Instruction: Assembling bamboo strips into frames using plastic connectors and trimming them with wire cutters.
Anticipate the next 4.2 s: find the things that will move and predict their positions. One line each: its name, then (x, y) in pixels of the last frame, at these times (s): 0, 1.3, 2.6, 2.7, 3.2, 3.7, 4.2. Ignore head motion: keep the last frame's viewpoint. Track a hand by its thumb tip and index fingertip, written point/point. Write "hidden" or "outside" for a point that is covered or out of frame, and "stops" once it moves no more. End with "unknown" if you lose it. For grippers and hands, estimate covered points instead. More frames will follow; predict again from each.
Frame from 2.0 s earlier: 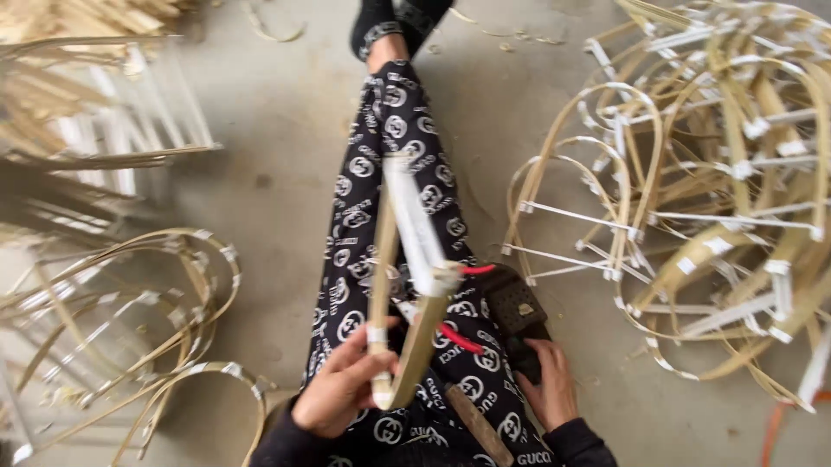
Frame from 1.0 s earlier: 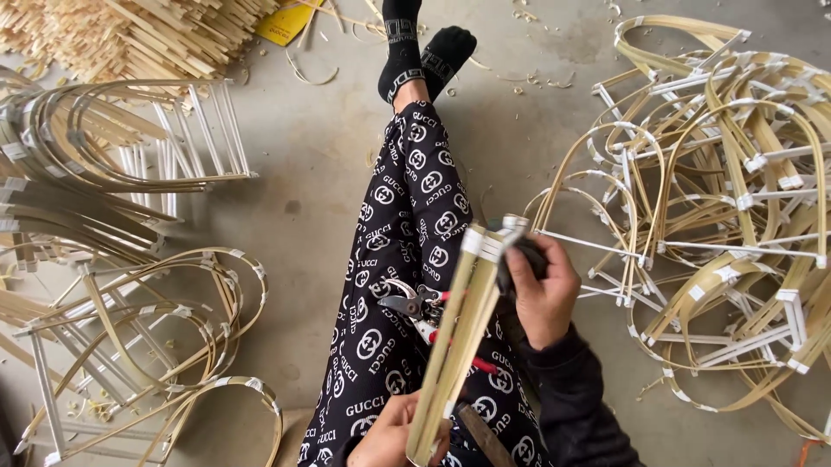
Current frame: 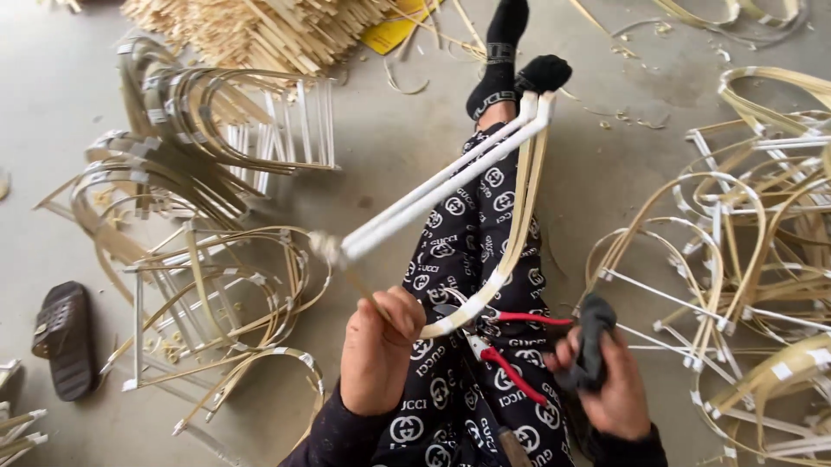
U-shaped bamboo frame with white crossbars: (441, 221) (569, 348) (533, 308) (527, 304) (528, 324) (512, 316) (542, 333)
dark grey cloth: (588, 340) (541, 329) (610, 273) (552, 309) (596, 300) (534, 324) (599, 277)
left hand: (367, 303)/(408, 324) (436, 409)/(452, 410) (451, 389)/(457, 431) (449, 385)/(458, 425) (447, 403)/(449, 439) (448, 399)/(452, 435) (453, 413)/(456, 438)
right hand: (595, 334)/(573, 321) (523, 326)/(525, 311) (575, 276)/(572, 270) (522, 316)/(524, 310) (560, 296)/(560, 287) (521, 314)/(523, 291) (589, 281)/(604, 257)

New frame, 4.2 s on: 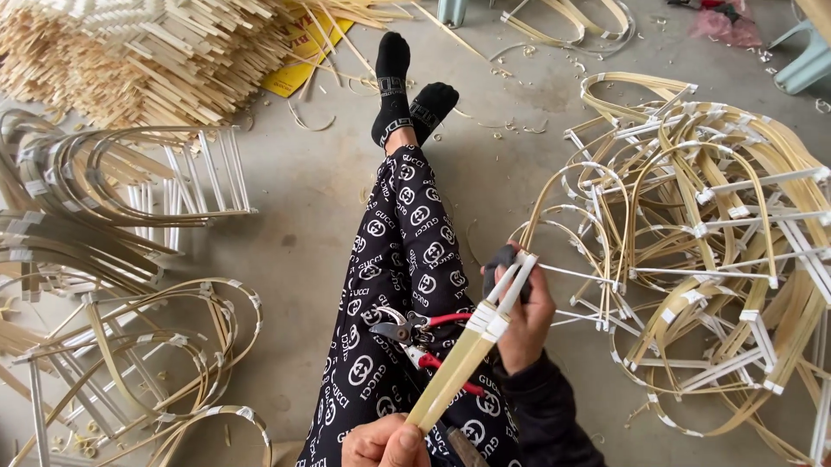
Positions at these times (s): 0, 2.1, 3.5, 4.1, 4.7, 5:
U-shaped bamboo frame with white crossbars: (478, 335) (355, 411) (349, 435) (368, 434) (375, 437) (367, 433)
red-handled cutters: (418, 337) (418, 337) (451, 344) (467, 398) (438, 407) (437, 381)
dark grey cloth: (504, 272) (525, 391) stops
left hand: (407, 430)/(415, 455) (333, 341)/(344, 319) (365, 382)/(385, 367) (377, 396)/(396, 382) (385, 406)/(402, 393) (369, 390)/(387, 375)
right hand: (502, 278)/(511, 255) outside/(380, 455) (456, 379)/(455, 319) (459, 409)/(448, 367) (437, 425)/(421, 363) (437, 382)/(431, 363)

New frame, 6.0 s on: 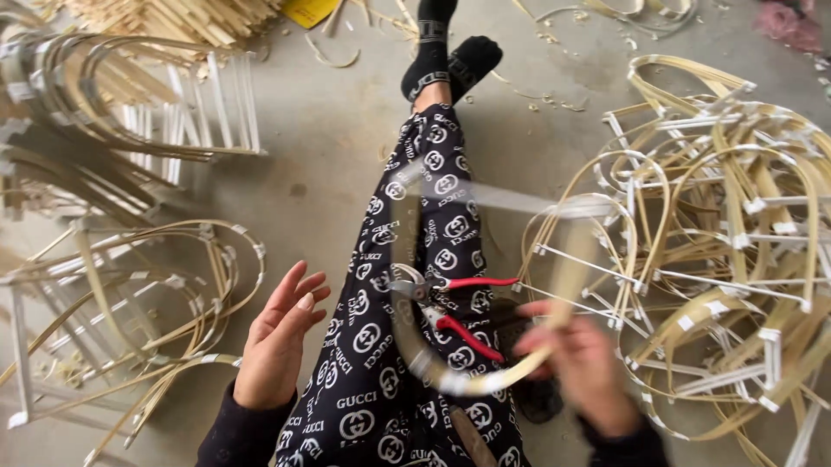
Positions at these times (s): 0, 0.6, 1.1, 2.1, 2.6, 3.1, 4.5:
U-shaped bamboo frame with white crossbars: (500, 279) hidden hidden (583, 121) stops
U-shaped bamboo frame with white crossbars: (100, 296) (100, 296) (113, 302) (428, 288) (435, 337) (346, 395) (409, 414)
red-handled cutters: (435, 301) (435, 301) (435, 301) (435, 301) (435, 301) (435, 301) (455, 385)
left hand: (300, 303)/(303, 269) (237, 358)/(212, 332) (162, 334)/(146, 313) (325, 368)/(318, 313) (390, 368)/(400, 331) (348, 310)/(362, 281) (404, 370)/(422, 349)
right hand: (556, 331)/(539, 312) (562, 286)/(550, 279) (496, 315)/(486, 293) (489, 337)/(481, 300) outside/(472, 447) outside (459, 411)/(455, 343)

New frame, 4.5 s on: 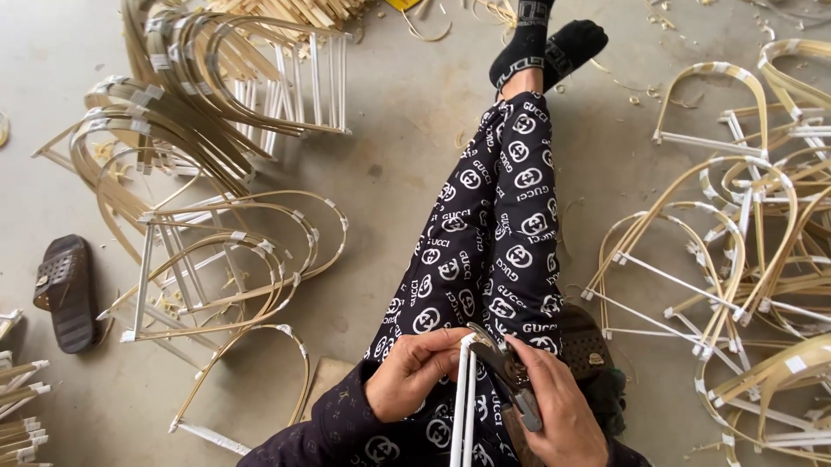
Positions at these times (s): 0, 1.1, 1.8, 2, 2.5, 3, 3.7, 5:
U-shaped bamboo frame with white crossbars: (465, 396) (472, 351) (477, 413) (481, 409) (374, 355) (479, 314) (567, 336) (579, 360)
red-handled cutters: (509, 379) (571, 317) (607, 374) (563, 357) (509, 298) (497, 293) stops
left hand: (460, 352)/(481, 335) (396, 380)/(413, 316) (471, 359)/(494, 342) (476, 360)/(499, 340) (409, 288)/(428, 284) (388, 273)/(395, 240) (524, 404)/(534, 314) (482, 375)/(498, 363)
right hand: (509, 405)/(516, 336) (529, 353)/(526, 313) (576, 373)/(595, 333) (564, 358)/(590, 313) (495, 334)/(523, 260) (598, 342)/(561, 317) (575, 346)/(564, 323) (635, 305)/(605, 276)

